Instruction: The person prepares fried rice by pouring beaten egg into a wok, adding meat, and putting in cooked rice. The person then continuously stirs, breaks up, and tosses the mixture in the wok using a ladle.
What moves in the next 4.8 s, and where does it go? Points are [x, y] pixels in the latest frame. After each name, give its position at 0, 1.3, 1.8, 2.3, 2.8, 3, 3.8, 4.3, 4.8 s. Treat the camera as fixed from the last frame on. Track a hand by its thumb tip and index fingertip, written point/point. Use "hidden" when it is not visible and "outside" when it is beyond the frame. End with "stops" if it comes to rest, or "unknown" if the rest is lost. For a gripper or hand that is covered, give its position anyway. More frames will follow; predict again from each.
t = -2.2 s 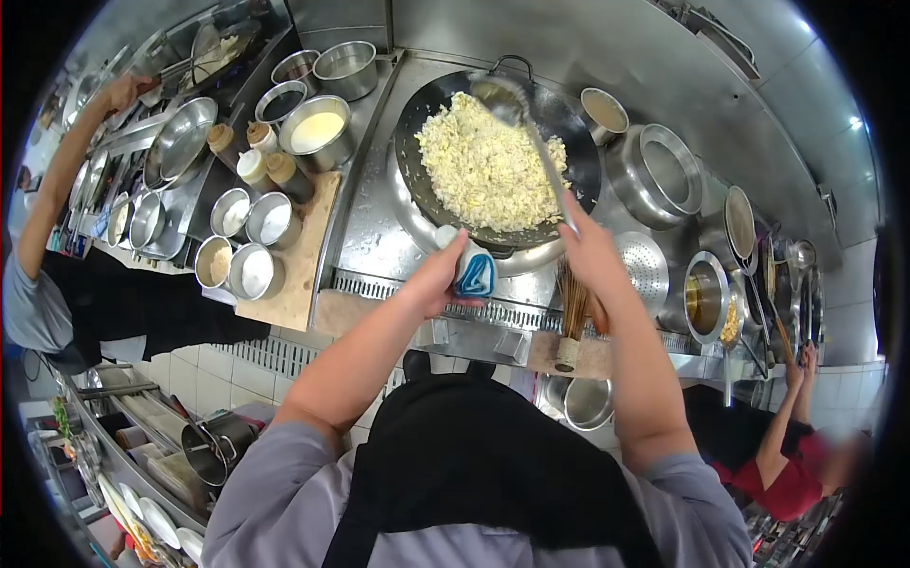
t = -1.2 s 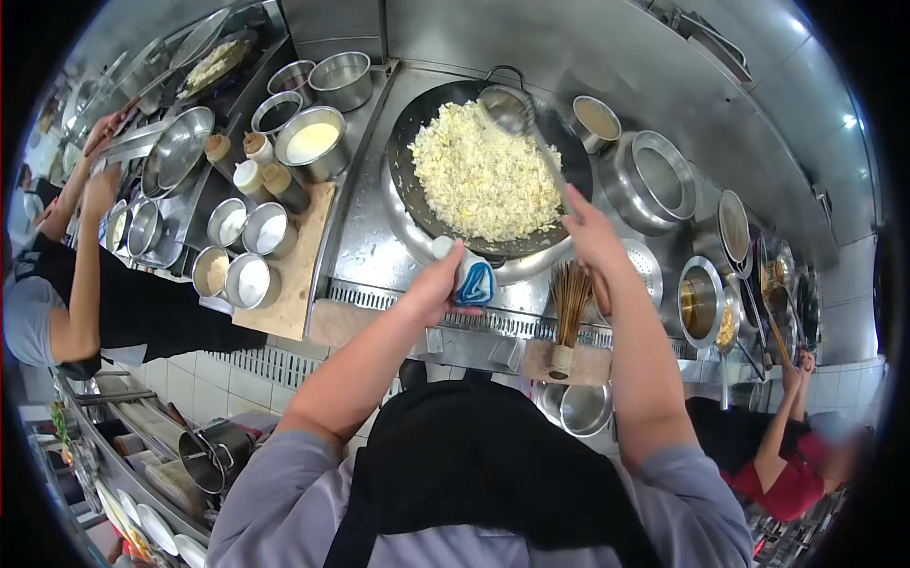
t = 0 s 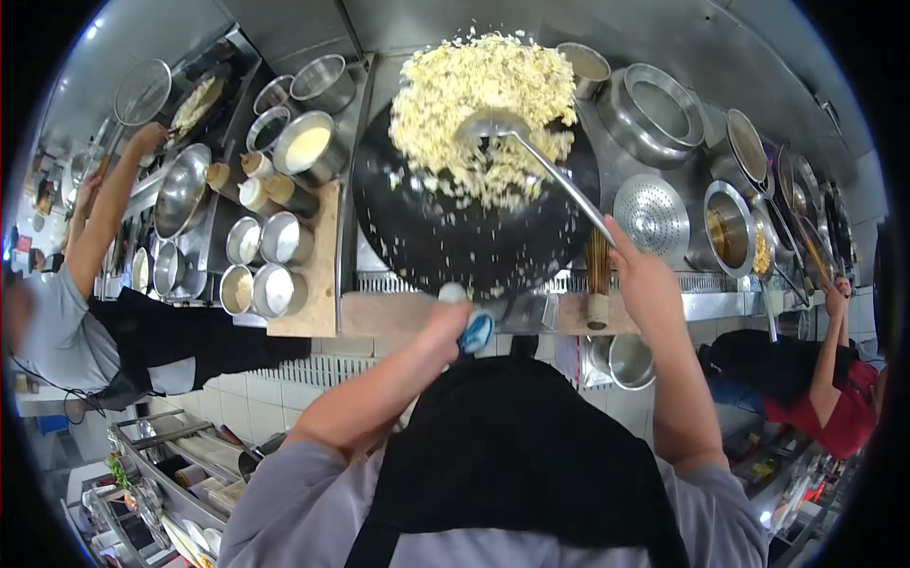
black wok: [475, 185] [481, 154] [478, 127] stops
long steel ladle with wooden grip: [559, 176] [538, 194] [678, 122] [559, 143] [588, 203] [543, 172] [541, 130] [548, 117] [529, 134]
folded blue and white cloth: [472, 327] [470, 254] [465, 227] [463, 288] [457, 276] [474, 249] [479, 230] stops
left hand: [475, 287]/[477, 281] [461, 235]/[471, 239] [464, 194]/[472, 208] [468, 248]/[477, 262] [456, 236]/[470, 248] [454, 209]/[479, 230] [465, 194]/[483, 213] [473, 198]/[484, 211] [474, 200]/[485, 213]
right hand: [617, 254]/[613, 218] [608, 262]/[603, 233] [693, 277]/[702, 205] [597, 240]/[595, 198] [623, 281]/[619, 242] [582, 248]/[579, 212] [566, 196]/[564, 160] [566, 164]/[565, 138] [562, 180]/[557, 150]

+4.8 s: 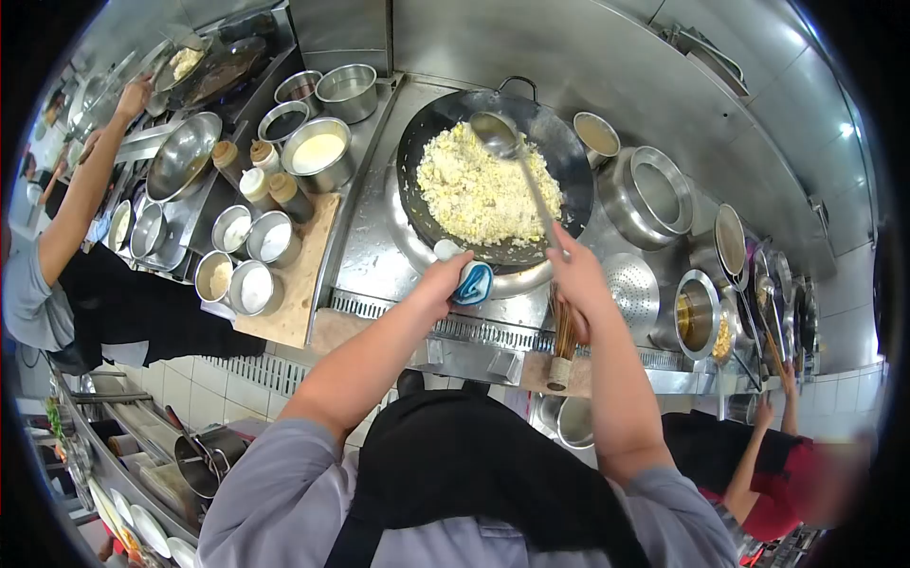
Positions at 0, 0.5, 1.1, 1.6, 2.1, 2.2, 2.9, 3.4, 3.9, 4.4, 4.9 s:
black wok: [495, 179] [493, 179] [495, 180] [491, 202] [488, 209] [487, 206] [492, 182] [492, 184] [488, 201] [484, 224] [476, 228]
long steel ladle with wooden grip: [539, 202] [595, 219] [593, 274] [552, 271] [560, 301] [556, 274] [595, 208] [540, 185] [569, 267] [571, 267] [569, 283]
folded blue and white cloth: [471, 278] [471, 279] [467, 268] [464, 320] [470, 296] [459, 315] [474, 276] [473, 277] [477, 312] [453, 351] [444, 358]
left hand: [471, 250]/[477, 264] [472, 248]/[479, 264] [466, 239]/[474, 250] [457, 300]/[464, 300] [458, 273]/[472, 281] [452, 292]/[463, 298] [468, 247]/[475, 253] [468, 249]/[473, 253] [471, 282]/[482, 286] [456, 317]/[463, 314] [450, 326]/[455, 321]
right hand: [559, 252]/[560, 222] [600, 278]/[608, 251] [606, 353]/[616, 315] [591, 347]/[595, 313] [611, 369]/[613, 335] [592, 351]/[597, 319] [592, 263]/[602, 242] [541, 232]/[549, 208] [623, 371]/[627, 327] [612, 365]/[618, 324] [609, 377]/[614, 337]

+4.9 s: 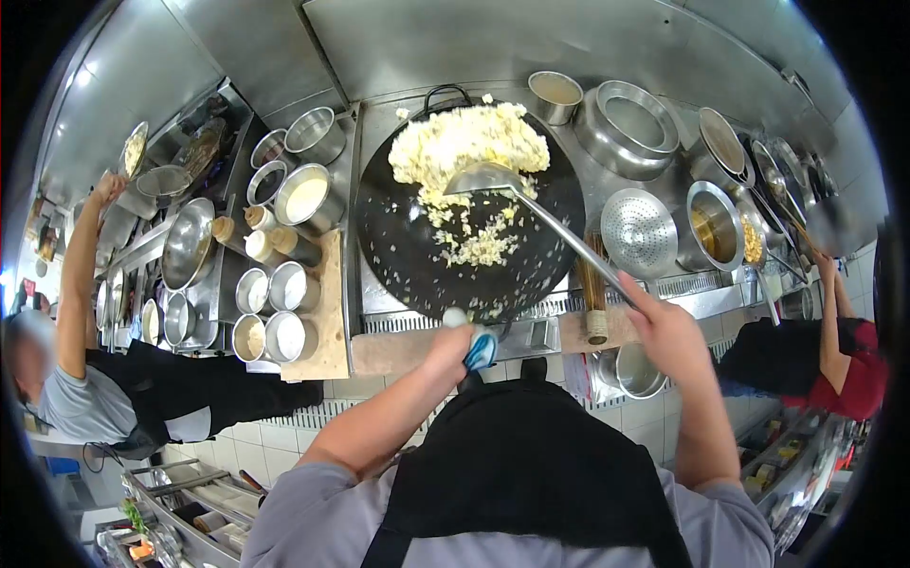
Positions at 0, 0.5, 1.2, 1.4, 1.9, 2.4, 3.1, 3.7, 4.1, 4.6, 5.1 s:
black wok: [471, 216] [470, 169] [472, 168] [472, 168] [472, 168] [469, 169] [469, 200] [471, 196] [462, 176] [448, 170] [448, 170]
long steel ladle with wooden grip: [562, 231] [580, 214] [719, 262] [722, 257] [656, 203] [561, 179] [537, 226] [542, 228] [640, 150] [528, 176] [484, 205]
folded blue and white cloth: [478, 345] [473, 265] [458, 328] [461, 327] [450, 311] [484, 257] [486, 310] [480, 322] [476, 263] [462, 324] [461, 315]
left hand: [473, 313]/[477, 307] [466, 225]/[475, 246] [466, 292]/[472, 297] [467, 291]/[473, 298] [440, 268]/[457, 279] [474, 230]/[487, 236] [474, 289]/[484, 288] [471, 297]/[480, 299] [465, 233]/[475, 244] [465, 287]/[471, 295] [464, 282]/[471, 286]
right hand: [634, 310]/[625, 269] [612, 302]/[614, 269] [719, 282]/[720, 280] [730, 261]/[736, 267] [683, 267]/[681, 233] [603, 297]/[610, 244] [603, 290]/[591, 255] [606, 296]/[598, 258] [660, 314]/[674, 241] [573, 260]/[564, 218] [534, 252]/[526, 226]

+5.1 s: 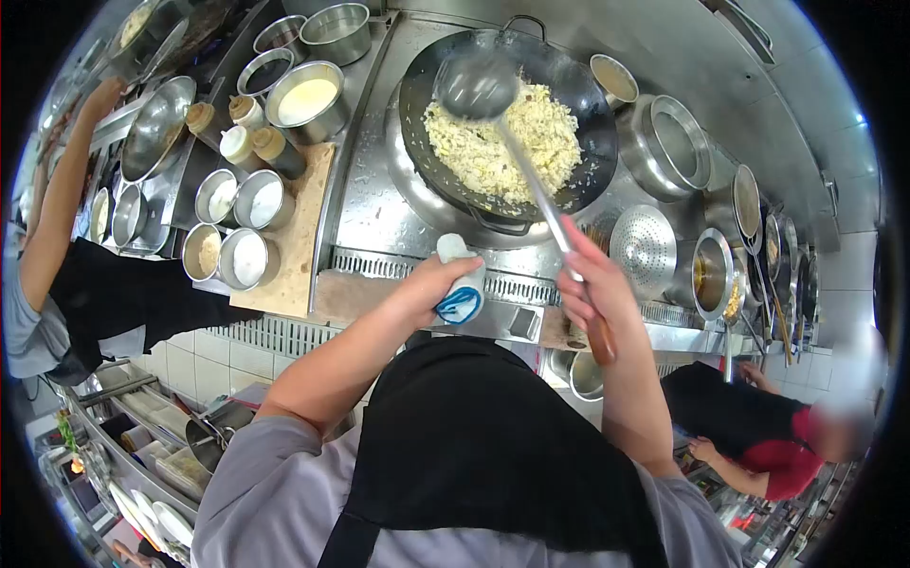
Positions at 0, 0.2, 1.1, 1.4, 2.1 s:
black wok: [508, 126] [508, 126] [516, 134] [518, 130] [516, 179]
long steel ladle with wooden grip: [533, 182] [570, 186] [610, 199] [571, 225] [608, 270]
folded blue and white cloth: [459, 288] [452, 289] [479, 246] [493, 227] [484, 288]
left hand: [476, 254]/[477, 258] [468, 254]/[471, 256] [464, 198]/[493, 228] [496, 199]/[505, 206] [479, 259]/[491, 265]
right hand: [573, 257]/[567, 221] [591, 279]/[597, 232] [602, 276]/[618, 239] [598, 326]/[607, 279] [647, 391]/[653, 340]

